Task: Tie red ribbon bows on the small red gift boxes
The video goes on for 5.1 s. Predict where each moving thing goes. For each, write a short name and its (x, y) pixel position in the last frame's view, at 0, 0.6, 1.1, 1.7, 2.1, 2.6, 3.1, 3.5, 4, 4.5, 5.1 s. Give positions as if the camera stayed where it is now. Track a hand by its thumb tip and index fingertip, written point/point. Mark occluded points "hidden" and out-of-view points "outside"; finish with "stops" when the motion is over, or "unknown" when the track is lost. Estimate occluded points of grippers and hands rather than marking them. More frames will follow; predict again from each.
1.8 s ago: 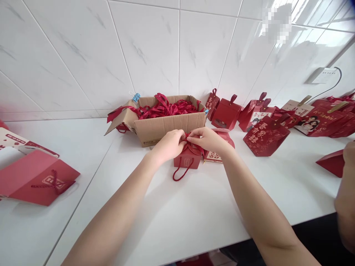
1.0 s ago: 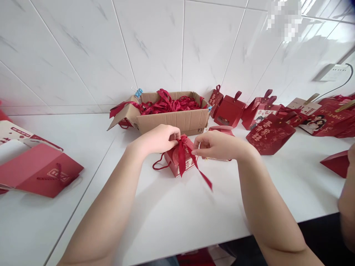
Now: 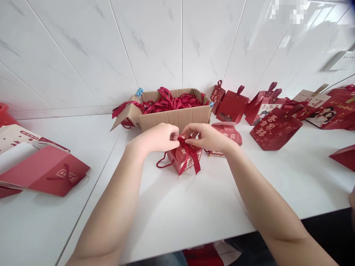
left hand: (175, 144)/(171, 144) (178, 143)/(177, 144) (174, 142)/(175, 143) (177, 144)/(179, 138) (180, 143)/(178, 143) (176, 144)/(173, 144) (174, 141)/(177, 143) stops
right hand: (188, 141)/(183, 139) (192, 139)/(179, 142) (193, 141)/(180, 147) (192, 140)/(180, 141) (193, 139)/(182, 144) (205, 142)/(182, 145) (201, 144)/(179, 147) (188, 151)/(179, 150) (186, 155)/(182, 158) (195, 159)/(185, 159) (195, 144)/(184, 147)

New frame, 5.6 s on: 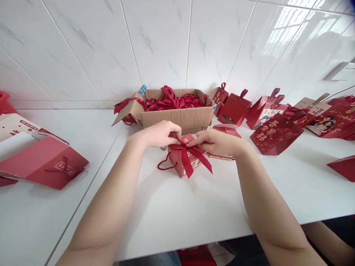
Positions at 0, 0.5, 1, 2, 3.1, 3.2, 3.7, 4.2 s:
left hand: (178, 142)/(177, 144) (180, 144)/(175, 144) (178, 143)/(174, 143) (179, 150)/(179, 140) (190, 142)/(185, 144) (190, 143)/(186, 144) (189, 142)/(185, 144) (189, 141)/(185, 144)
right hand: (204, 147)/(185, 151) (205, 145)/(185, 144) (205, 147)/(184, 144) (200, 135)/(188, 130) (197, 152)/(214, 157) (198, 156)/(214, 157) (196, 155)/(207, 155) (204, 159)/(206, 161)

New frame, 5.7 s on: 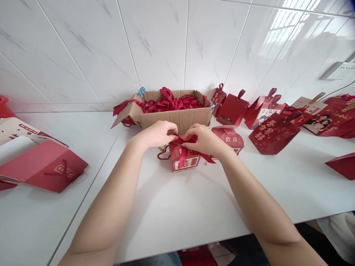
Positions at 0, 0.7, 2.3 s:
right hand: (184, 144)/(185, 143) (196, 140)/(182, 143) (202, 138)/(186, 126)

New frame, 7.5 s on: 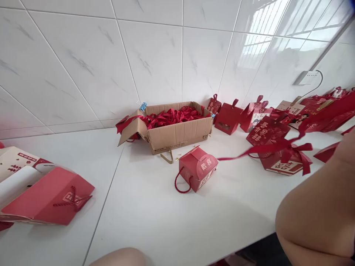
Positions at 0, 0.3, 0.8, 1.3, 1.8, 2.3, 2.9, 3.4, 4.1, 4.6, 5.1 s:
small red gift box with cord handles: (197, 168) (197, 168) (199, 169) (199, 169) (197, 168) (199, 168) (200, 168) (202, 173) (206, 172) stops
red satin ribbon: hidden hidden (246, 177) (242, 175) (257, 184) (253, 183) (242, 182) (233, 186) (225, 168) (223, 162) (221, 166)

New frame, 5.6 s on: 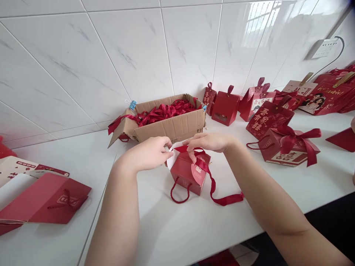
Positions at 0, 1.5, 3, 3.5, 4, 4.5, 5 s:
red satin ribbon: (203, 164) (179, 151) (174, 118) (185, 116) (196, 122) (200, 134) (195, 127)
left hand: (175, 153)/(171, 153) (130, 103)/(132, 108) (148, 112)/(155, 108) (165, 104)/(166, 96) (181, 148)/(181, 151) (184, 122)/(186, 129) (186, 117)/(179, 136)
right hand: (187, 149)/(194, 165) (193, 141)/(198, 144) (178, 131)/(180, 134) (182, 110)/(176, 132) (190, 105)/(185, 124) (206, 131)/(193, 135) (193, 121)/(193, 129)

